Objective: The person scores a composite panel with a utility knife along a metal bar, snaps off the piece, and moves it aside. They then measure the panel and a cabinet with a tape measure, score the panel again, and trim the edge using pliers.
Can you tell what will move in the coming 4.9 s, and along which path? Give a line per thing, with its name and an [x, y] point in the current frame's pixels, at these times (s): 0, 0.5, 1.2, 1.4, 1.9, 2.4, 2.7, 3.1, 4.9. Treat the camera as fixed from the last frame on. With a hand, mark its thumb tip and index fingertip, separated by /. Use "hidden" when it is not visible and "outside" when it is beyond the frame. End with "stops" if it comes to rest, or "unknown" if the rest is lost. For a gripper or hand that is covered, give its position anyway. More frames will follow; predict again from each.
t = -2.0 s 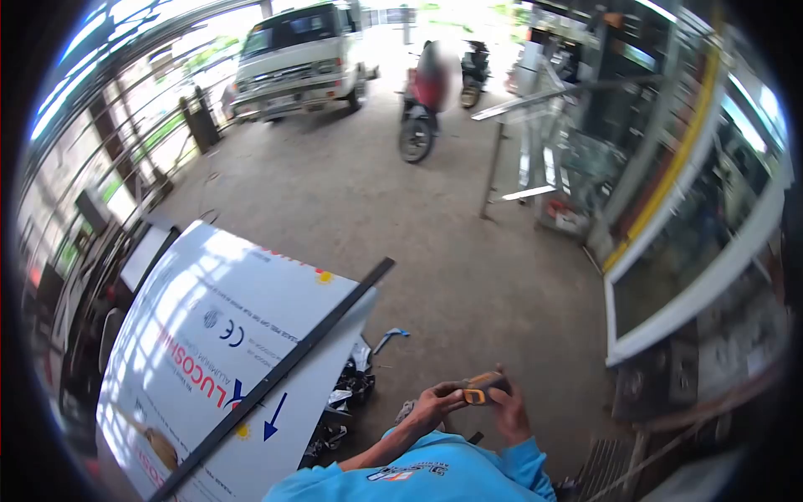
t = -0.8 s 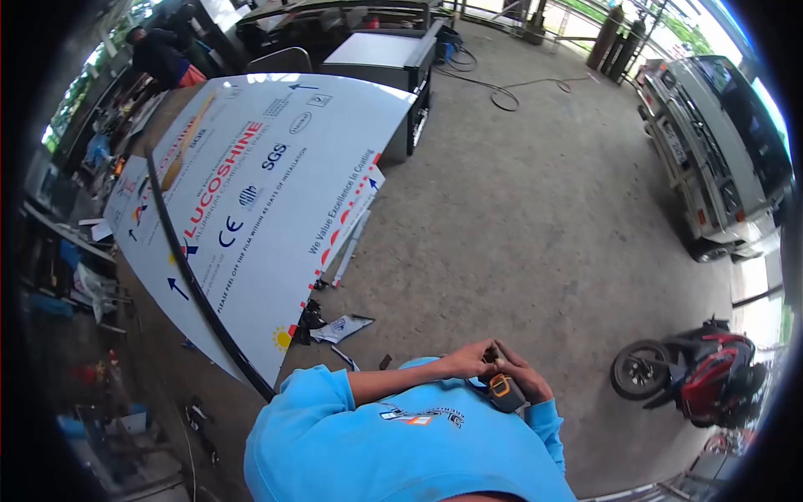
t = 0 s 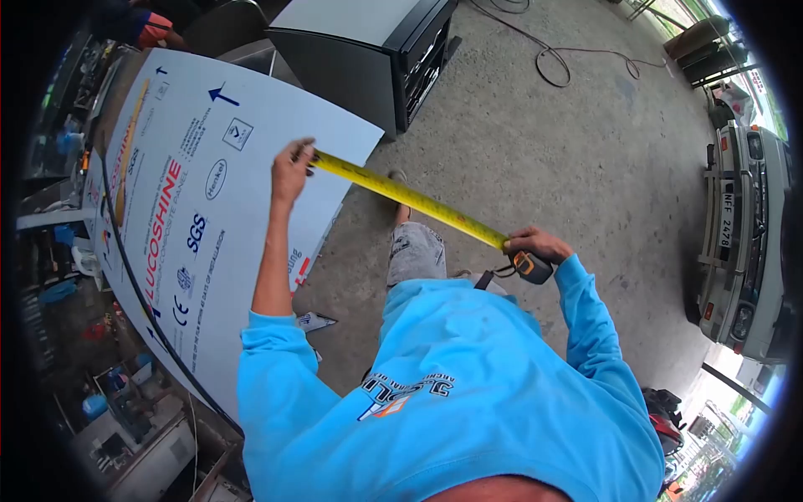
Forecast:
orange and black tape measure: [529, 265] [455, 132] [462, 140] [469, 142] [495, 137] [443, 79] [405, 72] [402, 69] [514, 110]
left hand: [311, 147]/[313, 141] [275, 47]/[279, 49] [246, 40]/[246, 46] [252, 38]/[249, 44] [257, 39]/[255, 44] [275, 28]/[275, 31] [266, 31]/[268, 31] [267, 27]/[268, 32] [315, 49]/[316, 50]
right hand: [509, 250]/[507, 255] [436, 103]/[440, 116] [487, 94]/[478, 99] [496, 98]/[486, 103] [489, 94]/[487, 106] [425, 65]/[430, 76] [389, 53]/[394, 64] [388, 52]/[390, 62] [489, 106]/[486, 116]

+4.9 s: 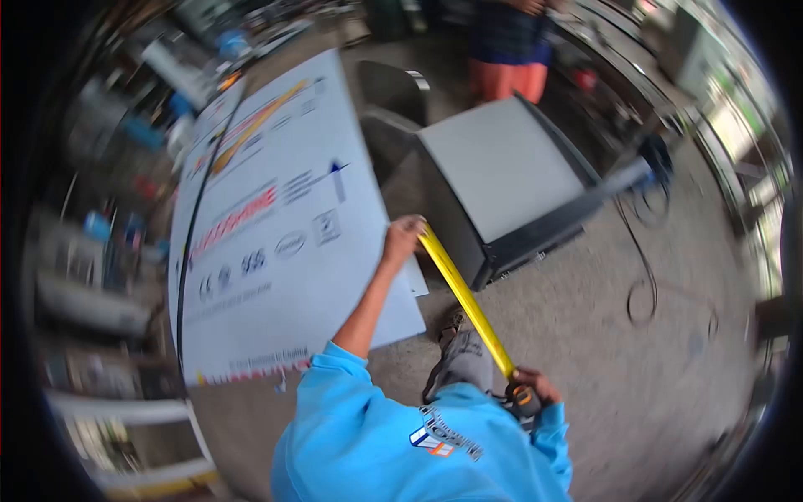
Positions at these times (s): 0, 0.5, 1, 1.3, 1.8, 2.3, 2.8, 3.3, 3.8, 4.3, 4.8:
orange and black tape measure: [522, 399] [446, 465] [285, 472] [224, 450] [179, 414] [148, 356] [136, 271] [154, 204] [181, 162] stops
left hand: [419, 223]/[422, 222] [298, 468]/[303, 465] outside [187, 478]/[192, 475] [150, 421]/[153, 420] [138, 322]/[143, 322] [135, 260]/[141, 256] [160, 196]/[161, 200] [184, 152]/[186, 155] stops
right hand: [515, 374]/[509, 376] [442, 462]/[437, 459] [284, 476]/[284, 473] [217, 451]/[224, 450] [171, 410]/[176, 412] [146, 349]/[148, 350] [137, 253]/[139, 254] [176, 164]/[178, 165] [213, 125]/[216, 126] stops

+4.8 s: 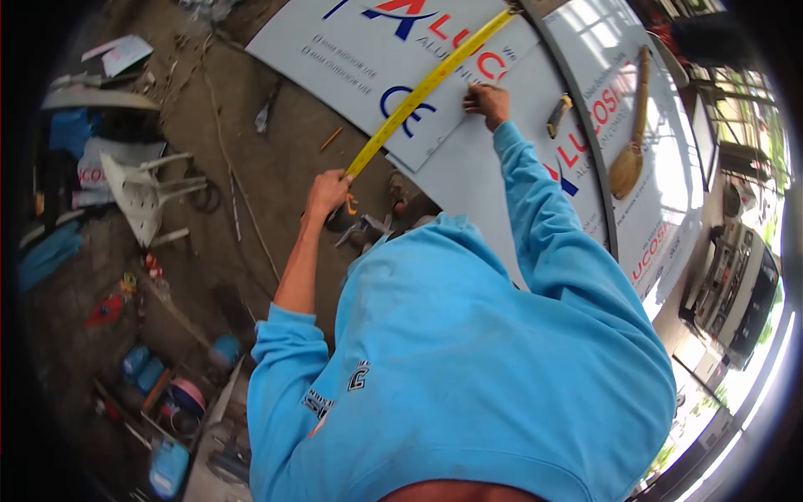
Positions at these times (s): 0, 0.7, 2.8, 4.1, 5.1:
orange and black tape measure: [343, 211] [363, 220] [463, 224] [522, 185] [522, 185]
small white composite panel piece: [395, 63] [395, 63] [395, 63] [402, 41] [629, 267]
left hand: [348, 179]/[346, 183] [376, 177]/[376, 185] [242, 48]/[238, 50] [304, 64]/[304, 59] [588, 328]/[596, 317]
right hand: [471, 84]/[468, 89] [448, 100]/[441, 104] [452, 192]/[448, 195] [395, 159]/[405, 153] [546, 399]/[548, 390]

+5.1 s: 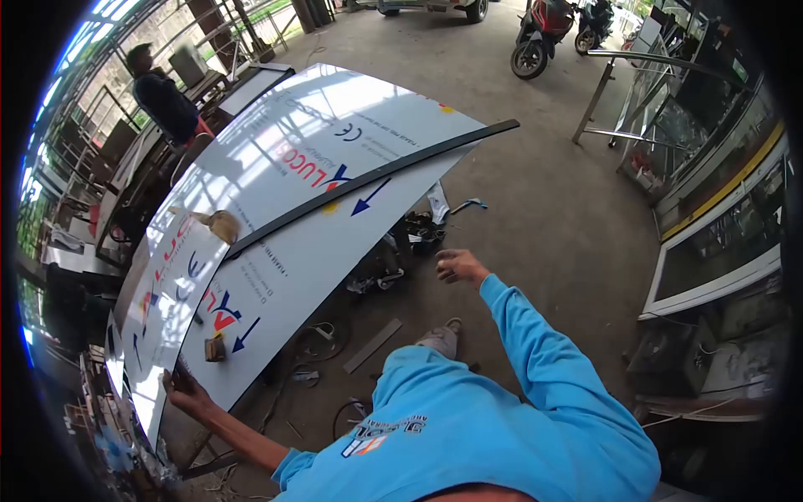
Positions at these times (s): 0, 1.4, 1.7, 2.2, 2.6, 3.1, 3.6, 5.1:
small white composite panel piece: [169, 314] [509, 44] [464, 29] [384, 20] [367, 21] [347, 22] [298, 32] [261, 89]
left hand: [164, 371]/[166, 361] [508, 44]/[504, 49] [463, 29]/[458, 33] [390, 24]/[386, 27] [358, 28]/[358, 31] [341, 29]/[341, 32] [303, 34]/[301, 37] [241, 119]/[236, 124]
right hand: [442, 263]/[438, 257] [553, 58]/[547, 64] [505, 35]/[500, 40] [415, 10]/[411, 16] [388, 10]/[387, 16] [365, 12]/[366, 17] [323, 17]/[319, 22] [284, 67]/[289, 66]

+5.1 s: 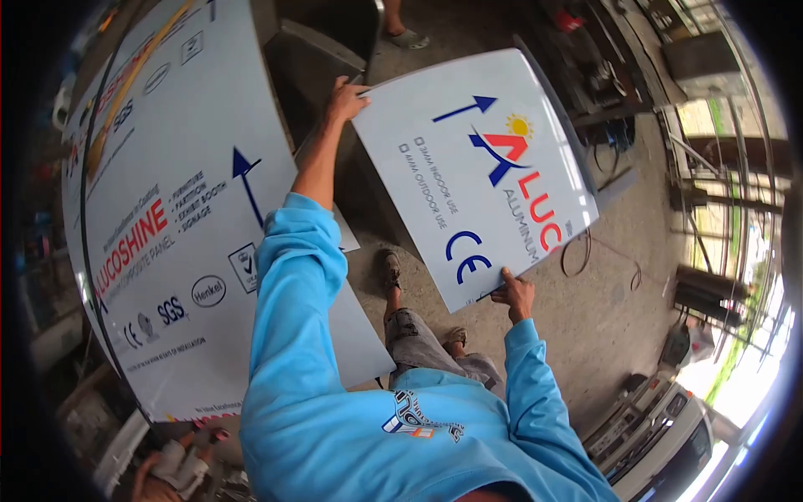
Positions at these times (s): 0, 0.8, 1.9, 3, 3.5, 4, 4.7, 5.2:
small white composite panel piece: [474, 176] [484, 173] [478, 178] [220, 477] [199, 459] [133, 412] [63, 289] [52, 181]
left hand: [370, 103]/[366, 87] [361, 94]/[357, 87] [363, 115]/[355, 110] outside outside [156, 469]/[158, 468] [52, 330]/[55, 335] [35, 202]/[37, 205]
right hand: [505, 268]/[503, 281] [519, 280]/[519, 280] [539, 273]/[523, 270] [222, 455]/[222, 438] [174, 448]/[182, 440] [121, 405]/[129, 402] [65, 305]/[72, 305] [47, 209]/[51, 211]

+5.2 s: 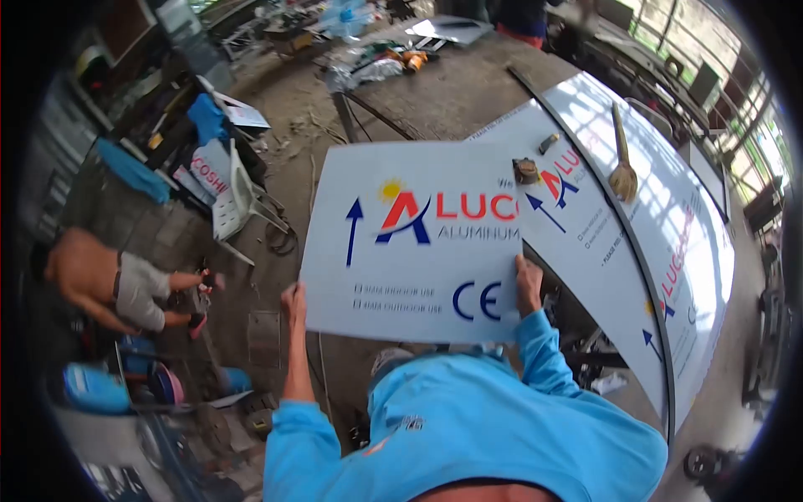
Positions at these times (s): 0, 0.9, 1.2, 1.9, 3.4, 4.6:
orange and black tape measure: [526, 172] [526, 172] [526, 172] [526, 172] [379, 140] [384, 171]
small white composite panel piece: [414, 238] [455, 142] [452, 146] [446, 147] stops
orange cordless drill: [413, 59] [413, 59] [413, 59] [413, 59] [424, 28] [423, 40]
left hand: [300, 282]/[300, 291] [372, 112]/[367, 103] [371, 106]/[367, 103] [376, 104]/[364, 97] [423, 35]/[426, 31] [524, 103]/[526, 103]
right hand: [520, 256]/[513, 267] [492, 140]/[487, 149] [490, 129]/[489, 141] [491, 135]/[502, 141] [379, 126]/[386, 142] [391, 176]/[386, 182]

